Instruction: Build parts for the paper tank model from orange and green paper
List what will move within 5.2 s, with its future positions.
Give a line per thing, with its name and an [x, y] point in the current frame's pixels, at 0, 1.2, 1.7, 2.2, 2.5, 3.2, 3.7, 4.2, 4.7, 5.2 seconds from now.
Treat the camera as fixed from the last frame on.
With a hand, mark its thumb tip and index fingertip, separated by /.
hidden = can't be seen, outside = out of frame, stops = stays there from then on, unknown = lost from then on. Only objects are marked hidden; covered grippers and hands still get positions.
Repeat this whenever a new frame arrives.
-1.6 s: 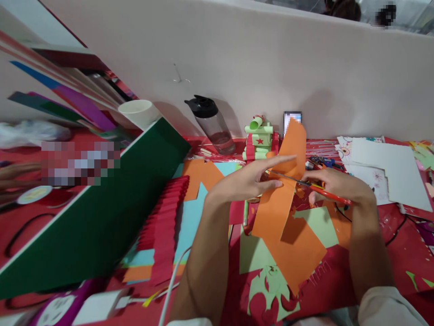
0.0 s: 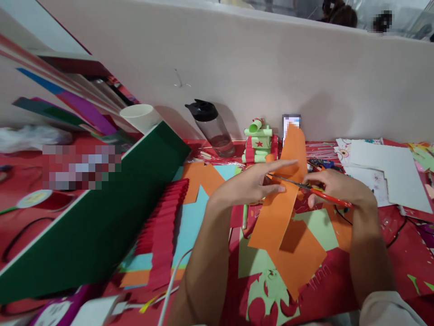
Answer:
scissors with red and yellow handles: [315, 191] [347, 157] [359, 157] [383, 144] [349, 147] [321, 196] [325, 204] stops
orange paper sheet: [292, 157] [288, 162] [316, 182] [327, 173] [303, 173] [254, 156] [287, 171] [282, 176] [284, 174] [288, 181]
narrow orange paper offcut: [272, 219] [255, 233] [273, 238] [288, 252] stops
left hand: [287, 187]/[299, 163] [272, 197]/[291, 172] [278, 203]/[301, 184] [298, 222]/[308, 213] [300, 173]/[297, 162] [242, 146]/[236, 132] [281, 162]/[277, 145] [265, 150]/[272, 147] [276, 163]/[276, 145] [292, 176]/[294, 162]
right hand: [302, 203]/[306, 199] [333, 175]/[332, 161] [328, 172]/[340, 161] [349, 150]/[360, 146] [319, 156]/[330, 151] [316, 206]/[323, 201] [302, 164]/[296, 163] [302, 158]/[295, 156] [303, 163]/[293, 153] [304, 173]/[288, 164]

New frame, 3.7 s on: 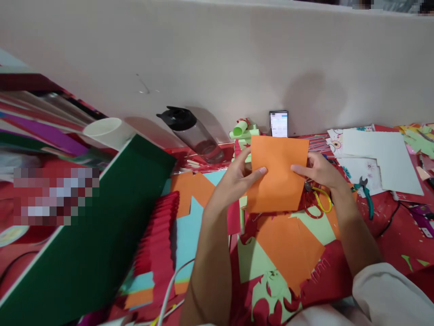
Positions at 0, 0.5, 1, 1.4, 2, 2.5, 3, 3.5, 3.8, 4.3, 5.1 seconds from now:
orange paper sheet: [277, 174] [273, 179] [274, 178] [279, 186] [284, 196] [274, 188] [279, 187] [276, 178] [275, 176] [275, 175] [284, 176]
left hand: [269, 167]/[265, 147] [251, 155]/[259, 149] [263, 169]/[262, 147] [281, 182]/[283, 165] [278, 184]/[275, 161] [270, 170]/[269, 156] [274, 169]/[271, 154] [273, 168]/[268, 155] [270, 164]/[266, 155] [272, 169]/[266, 156] [265, 178]/[263, 173]
right hand: [291, 166]/[287, 163] [291, 159]/[284, 158] [294, 162]/[282, 154] [295, 173]/[277, 167] [292, 167]/[285, 159] [291, 181]/[280, 151] [287, 164]/[282, 160] [285, 164]/[283, 154] [287, 168]/[283, 151] [292, 165]/[287, 153] [297, 167]/[295, 159]

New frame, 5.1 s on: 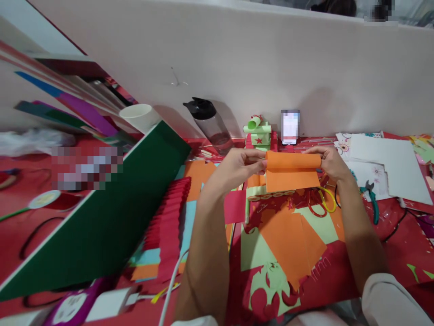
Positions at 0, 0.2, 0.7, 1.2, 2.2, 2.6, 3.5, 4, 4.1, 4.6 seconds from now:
orange paper sheet: [292, 169] [290, 168] [278, 168] [282, 166] [282, 159] [283, 159] [271, 159] [272, 161] stops
left hand: [276, 166]/[274, 163] [271, 164]/[268, 164] [263, 165]/[261, 160] [268, 163]/[261, 162] [270, 158]/[268, 158] [272, 163]/[269, 161] [248, 156]/[257, 153] [249, 156]/[256, 150] [249, 156]/[256, 150] [254, 155]/[256, 154]
right hand: [306, 163]/[304, 156] [304, 160]/[303, 154] [305, 158]/[299, 152] [300, 159]/[297, 153] [300, 159]/[299, 153] [299, 157]/[299, 153] [295, 158]/[292, 154] [289, 164]/[284, 155] [289, 165]/[284, 156] [296, 159]/[286, 153]

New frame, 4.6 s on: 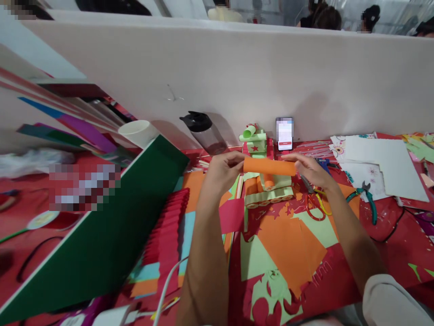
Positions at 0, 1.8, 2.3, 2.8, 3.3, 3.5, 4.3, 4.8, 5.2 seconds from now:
scissors with red and yellow handles: [315, 198] [315, 198] [315, 198] [314, 197] [317, 193] [324, 191] [307, 184] stops
orange paper sheet: [270, 167] [291, 157] [276, 141] [261, 136] [268, 146] stops
left hand: [249, 163]/[252, 162] [255, 146]/[262, 156] [284, 192]/[288, 182] [279, 166]/[277, 155] [283, 169]/[285, 159] [279, 166]/[281, 154] [279, 173]/[281, 156] [282, 173]/[284, 157] [284, 173]/[285, 158]
right hand: [290, 164]/[281, 159] [295, 162]/[294, 157] [299, 160]/[296, 151] [313, 195]/[314, 181] [321, 207]/[318, 192] [322, 212]/[318, 191] [304, 195]/[296, 187] stops

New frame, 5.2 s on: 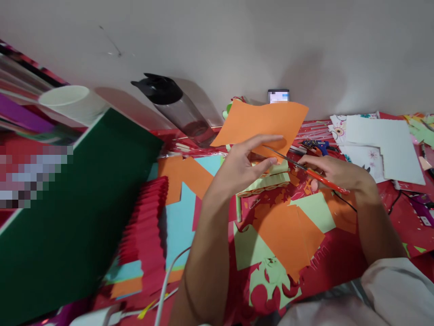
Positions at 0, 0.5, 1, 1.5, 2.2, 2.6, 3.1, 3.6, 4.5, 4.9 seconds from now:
orange paper sheet: [262, 125] [262, 125] [272, 133] [268, 124] [270, 127] [268, 125] [265, 127] [263, 126] [256, 121] [258, 121]
left hand: [282, 159]/[283, 140] [284, 161]/[284, 139] [273, 152]/[274, 143] [274, 149]/[272, 131] [274, 150]/[273, 131] [274, 151]/[272, 131] [270, 152]/[272, 136] [274, 156]/[278, 140] [267, 153]/[269, 141] [270, 156]/[271, 142]

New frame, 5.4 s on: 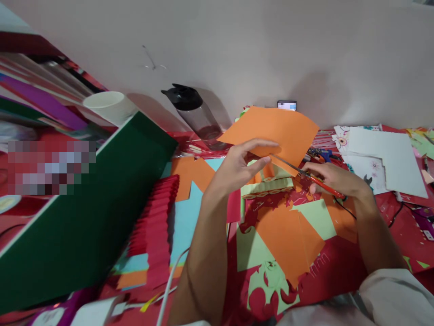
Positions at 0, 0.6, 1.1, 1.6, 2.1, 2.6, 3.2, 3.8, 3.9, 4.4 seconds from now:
orange paper sheet: [273, 133] [274, 131] [274, 131] [267, 121] [272, 125] [272, 123] [275, 125] stops

